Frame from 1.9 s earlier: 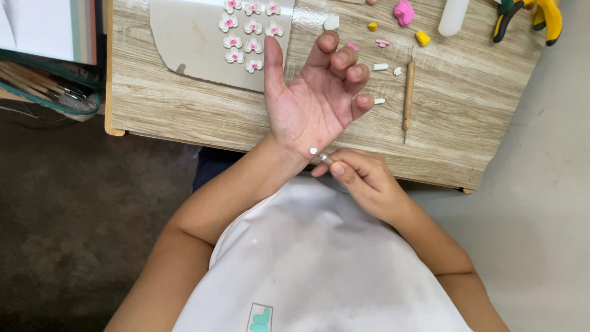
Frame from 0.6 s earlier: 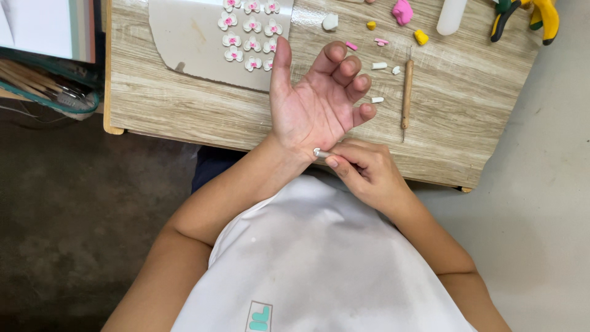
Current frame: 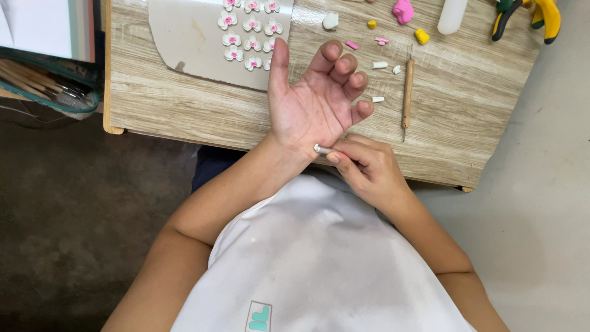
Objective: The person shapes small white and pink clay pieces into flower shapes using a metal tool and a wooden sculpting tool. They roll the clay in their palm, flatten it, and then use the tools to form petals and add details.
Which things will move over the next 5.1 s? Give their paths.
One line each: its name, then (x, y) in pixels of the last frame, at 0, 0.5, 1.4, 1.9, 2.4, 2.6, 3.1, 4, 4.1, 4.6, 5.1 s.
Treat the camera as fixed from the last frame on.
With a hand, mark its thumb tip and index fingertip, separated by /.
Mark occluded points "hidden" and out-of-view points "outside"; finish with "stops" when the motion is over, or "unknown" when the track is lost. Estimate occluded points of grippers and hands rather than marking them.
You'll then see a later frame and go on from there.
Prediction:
silver metal craft knife: (325, 150) (327, 159) (328, 151) (329, 151) (364, 163) (355, 186) (337, 191) (399, 121) (401, 125) (400, 135) (401, 139)
white clay petal piece: (316, 148) (313, 151) (316, 149) (317, 149) (312, 151) (318, 154) (336, 141) (366, 119) (366, 117) (362, 117) (359, 125)
left hand: (281, 41)/(332, 57) (286, 42)/(327, 49) (280, 44)/(330, 60) (284, 43)/(330, 57) (292, 45)/(323, 49) (298, 45)/(337, 60) (316, 50)/(350, 74) (367, 126)/(360, 111) (364, 121)/(359, 109) (361, 118)/(357, 106) (358, 120)/(357, 108)
right hand: (330, 155)/(321, 150) (336, 162)/(321, 164) (332, 155)/(320, 150) (333, 154)/(326, 151) (340, 167)/(339, 155) (335, 160)/(329, 148) (325, 157)/(322, 156) (371, 120)/(365, 111) (371, 120)/(367, 111) (364, 121)/(367, 111) (360, 130)/(366, 122)

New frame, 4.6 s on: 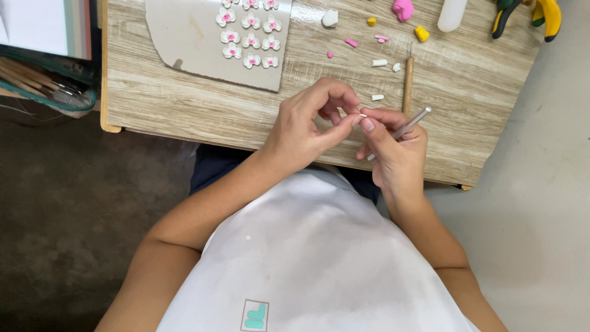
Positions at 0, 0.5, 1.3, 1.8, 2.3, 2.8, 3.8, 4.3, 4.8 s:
silver metal craft knife: (399, 133) (400, 137) (365, 150) (364, 143) (333, 154) (332, 152) (332, 152) (336, 159) (330, 153)
white clay petal piece: (361, 115) (358, 123) (321, 146) (321, 145) (321, 148) stops
left hand: (360, 116)/(356, 104) (357, 118)/(356, 106) (316, 44)/(353, 55) (312, 41)/(356, 50) (306, 38)/(360, 51) (307, 39)/(366, 60) (299, 44)/(348, 58) (302, 41)/(349, 58) (289, 40)/(348, 64)
right hand: (363, 119)/(367, 109) (359, 128)/(365, 120) (327, 144)/(326, 141) (332, 144)/(341, 135) (344, 154)/(339, 157) (340, 155)/(336, 154) (341, 155)/(336, 157) (345, 158)/(335, 167) (339, 155)/(336, 161)

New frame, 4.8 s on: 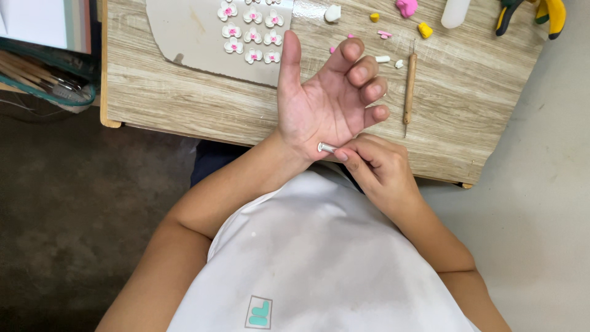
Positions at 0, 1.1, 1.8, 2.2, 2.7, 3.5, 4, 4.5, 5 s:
silver metal craft knife: (330, 149) (365, 143) (374, 132) (378, 132) (383, 132) (385, 120) (372, 99) (367, 101) (367, 106)
white clay petal piece: (320, 147) (326, 147) hidden hidden (338, 127) (340, 111) (336, 99) stops
left hand: (290, 34)/(349, 58) (247, 141)/(344, 116) (287, 178)/(362, 142) (291, 199)/(363, 164) (316, 120)/(347, 103) (335, 113)/(336, 109) (324, 101)/(319, 103) stops
right hand: (340, 151)/(336, 157) (341, 145)/(325, 157) (334, 139)/(337, 147) (327, 146)/(330, 158) (342, 128)/(343, 131) (351, 110)/(354, 105) (366, 100)/(369, 79) (359, 97)/(363, 79) (336, 106)/(340, 100)

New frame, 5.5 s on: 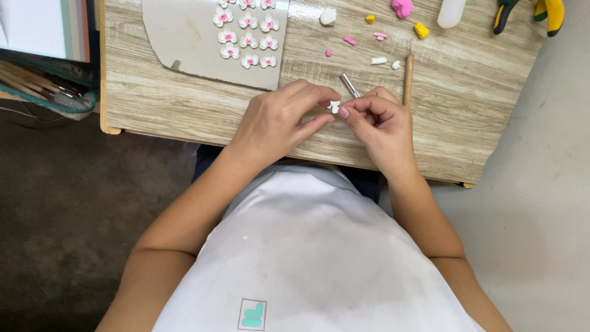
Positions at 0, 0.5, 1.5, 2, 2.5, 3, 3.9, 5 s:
wooden double-ended sculpting tool: (407, 84) (407, 84) (407, 84) (407, 84) (407, 84) (417, 89) (400, 143) (369, 141)
left hand: (332, 113)/(334, 97) (335, 115)/(337, 105) (329, 110)/(332, 102) (331, 106)/(331, 100) (328, 106)/(331, 100) (327, 102)/(331, 95) stops
right hand: (341, 109)/(343, 108) (341, 110)/(341, 109) (392, 97)/(392, 88) (398, 96)/(419, 90) (390, 104)/(399, 104) (407, 93)/(415, 94) (399, 150)/(382, 140) (349, 134)/(353, 134)

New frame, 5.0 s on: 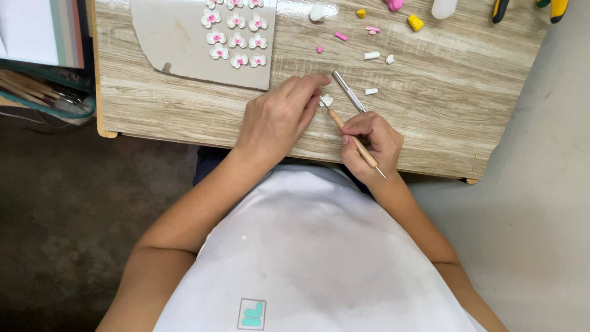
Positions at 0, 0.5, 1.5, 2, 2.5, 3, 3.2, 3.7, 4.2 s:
left hand: (316, 97)/(326, 83) (319, 96)/(324, 79) (321, 98)/(327, 80) (307, 103)/(313, 93) (315, 100)/(320, 92) (316, 98)/(322, 88) stops

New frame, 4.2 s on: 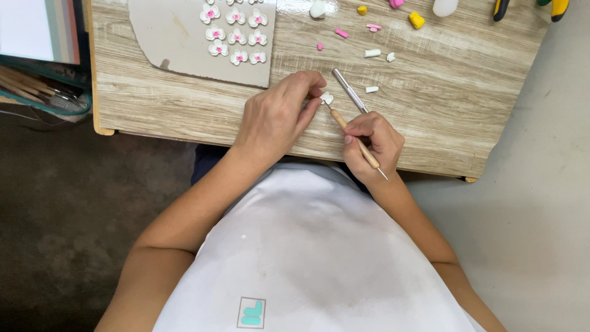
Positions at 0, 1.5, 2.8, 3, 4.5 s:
wooden double-ended sculpting tool: (355, 138) (356, 137) (355, 137) (357, 138) (386, 113)
right hand: (348, 130)/(350, 132) (348, 130)/(348, 131) (347, 130)/(349, 131) (351, 129)/(352, 131) (366, 106)/(369, 110)

